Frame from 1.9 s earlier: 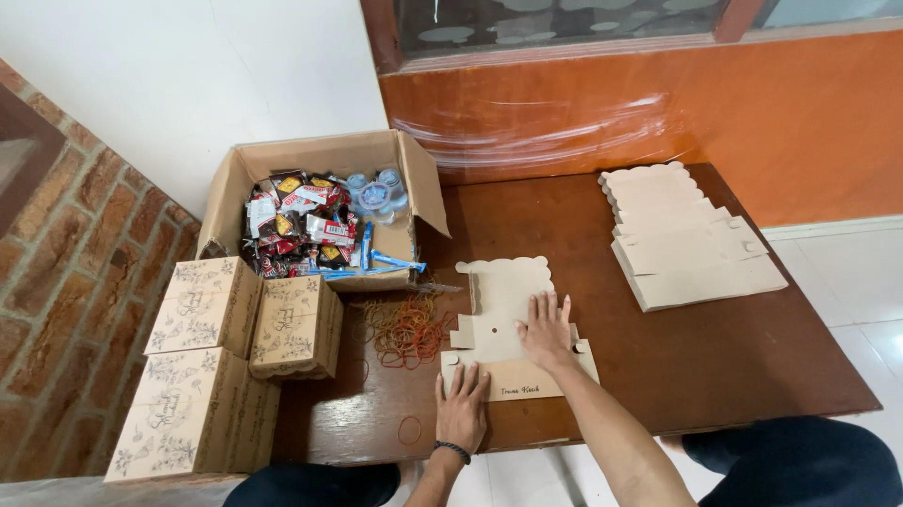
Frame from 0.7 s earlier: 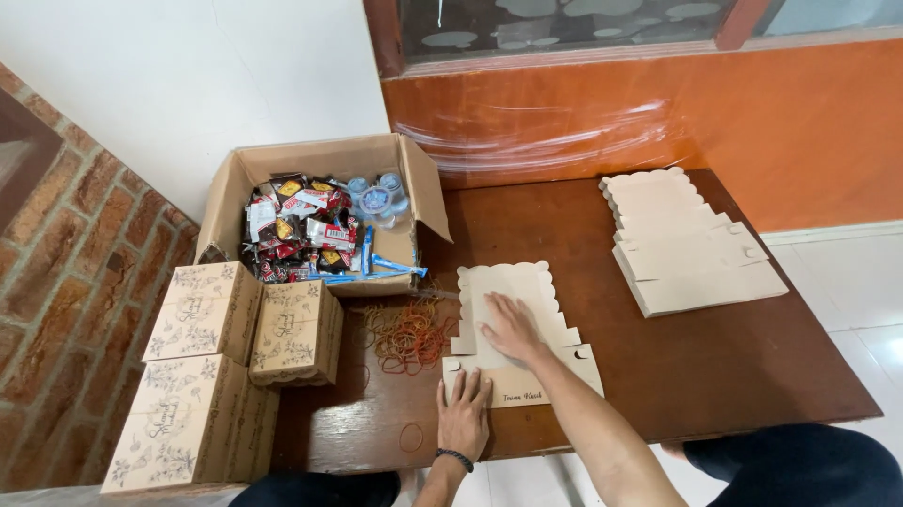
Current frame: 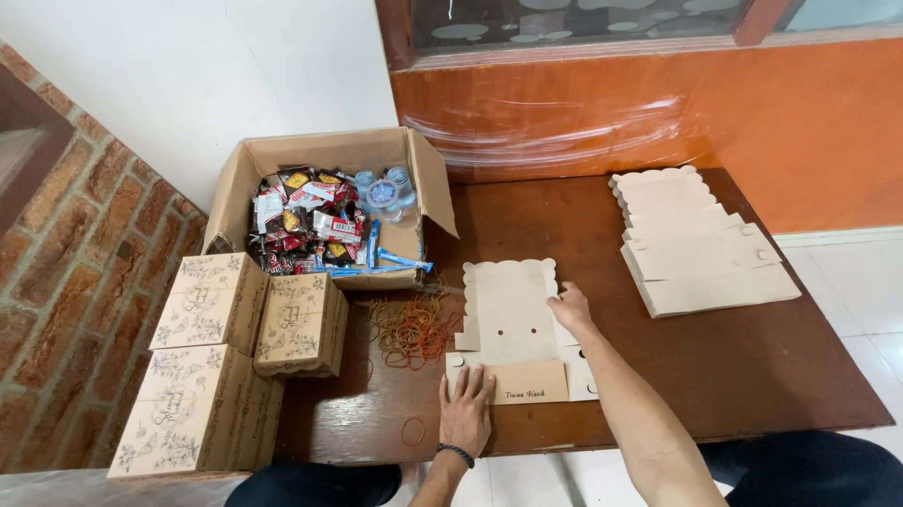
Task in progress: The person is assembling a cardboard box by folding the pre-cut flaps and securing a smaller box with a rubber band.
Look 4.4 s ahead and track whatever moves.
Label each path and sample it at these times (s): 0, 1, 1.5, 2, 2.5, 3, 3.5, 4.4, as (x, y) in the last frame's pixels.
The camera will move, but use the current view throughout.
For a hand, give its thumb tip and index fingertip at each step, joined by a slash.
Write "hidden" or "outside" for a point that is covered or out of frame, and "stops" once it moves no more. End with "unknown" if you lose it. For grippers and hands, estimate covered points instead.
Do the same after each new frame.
scalloped cardboard box blank: (516, 335) (525, 347) (526, 373) (528, 375) (526, 401) stops
left hand: (482, 401)/(493, 376) (485, 401)/(494, 375) (481, 400)/(496, 373) (486, 402)/(487, 373) (493, 403)/(485, 380) (484, 404)/(480, 390) (494, 404)/(484, 379) (497, 402)/(484, 373)
right hand: (551, 297)/(565, 282) (570, 316)/(562, 310) (571, 349)/(566, 347) (572, 381)/(567, 375) (592, 408)/(560, 389) (593, 396)/(564, 383) (535, 372)/(556, 348) (483, 372)/(490, 350)

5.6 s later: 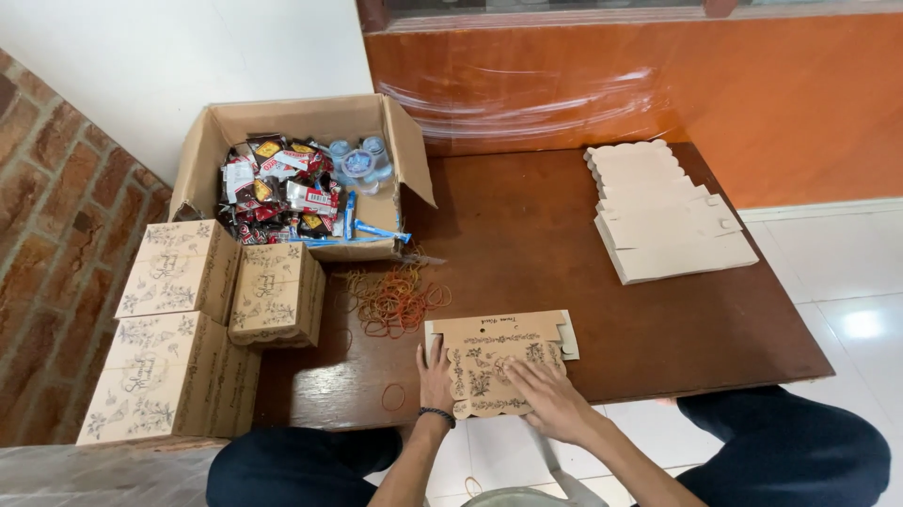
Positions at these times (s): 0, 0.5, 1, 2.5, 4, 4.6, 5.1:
scalloped cardboard box blank: (498, 363) (499, 340) (498, 327) stops
right hand: (523, 418)/(501, 369) (539, 332)/(506, 330) (539, 287)/(511, 287) (517, 343)/(498, 312) (458, 304)/(469, 288) (455, 305)/(468, 286) (442, 313)/(448, 293)

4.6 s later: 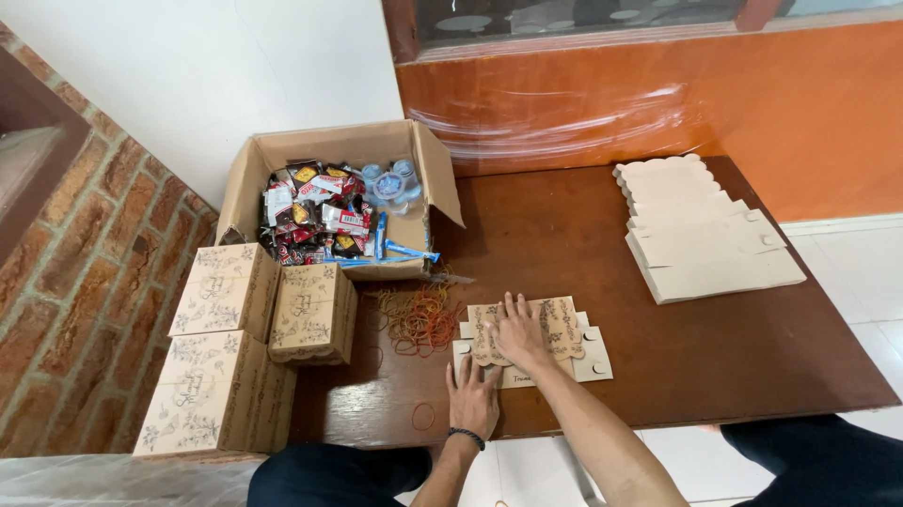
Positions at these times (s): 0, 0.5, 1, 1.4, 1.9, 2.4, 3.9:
scalloped cardboard box blank: (529, 341) (532, 343) (530, 342) (532, 343) (531, 345) (530, 317) (529, 322)
left hand: (486, 387)/(500, 367) (488, 388)/(501, 367) (490, 386)/(501, 365) (488, 385)/(501, 365) (489, 387)/(502, 362) (490, 385)/(503, 363) (507, 386)/(493, 345)
right hand: (484, 323)/(497, 303) (472, 331)/(477, 310) (516, 385)/(516, 354) (527, 405)/(529, 372) (522, 367)/(528, 337) (517, 327)/(525, 296) (583, 369)/(581, 359)

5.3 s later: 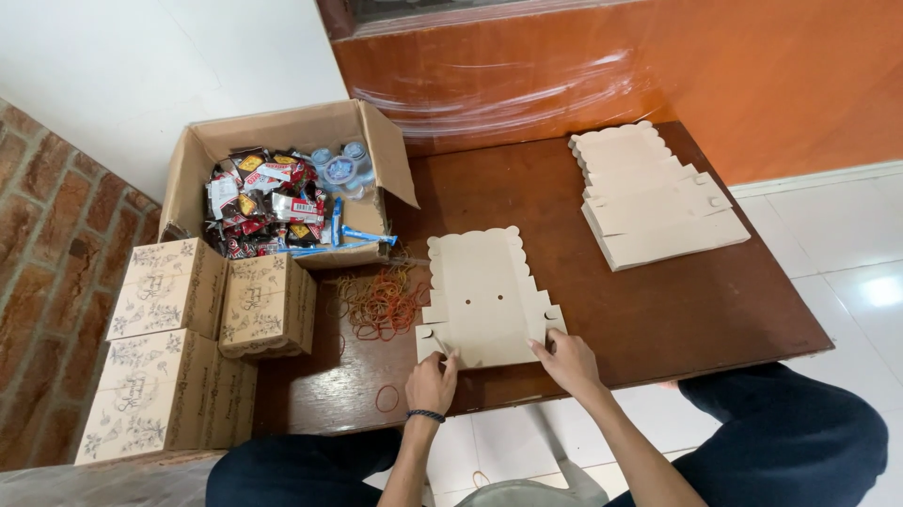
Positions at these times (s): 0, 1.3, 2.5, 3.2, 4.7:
left hand: (456, 350)/(445, 372) (490, 356)/(495, 354) (510, 361)/(516, 353) (506, 363)/(519, 353) (519, 384)/(528, 355)
right hand: (529, 341)/(552, 355) (547, 335)/(552, 352) (530, 345)/(530, 361) (527, 346)/(527, 363) (530, 345)/(522, 361)

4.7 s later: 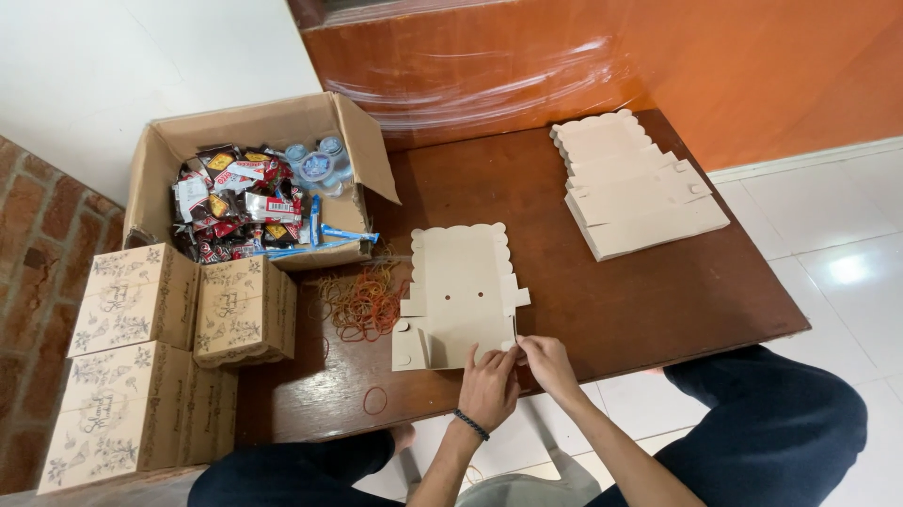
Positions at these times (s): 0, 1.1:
scalloped cardboard box blank: (461, 300) (485, 301)
left hand: (509, 379)/(518, 349) (433, 354)/(423, 352)
right hand: (519, 339)/(512, 355) (547, 328)/(565, 325)

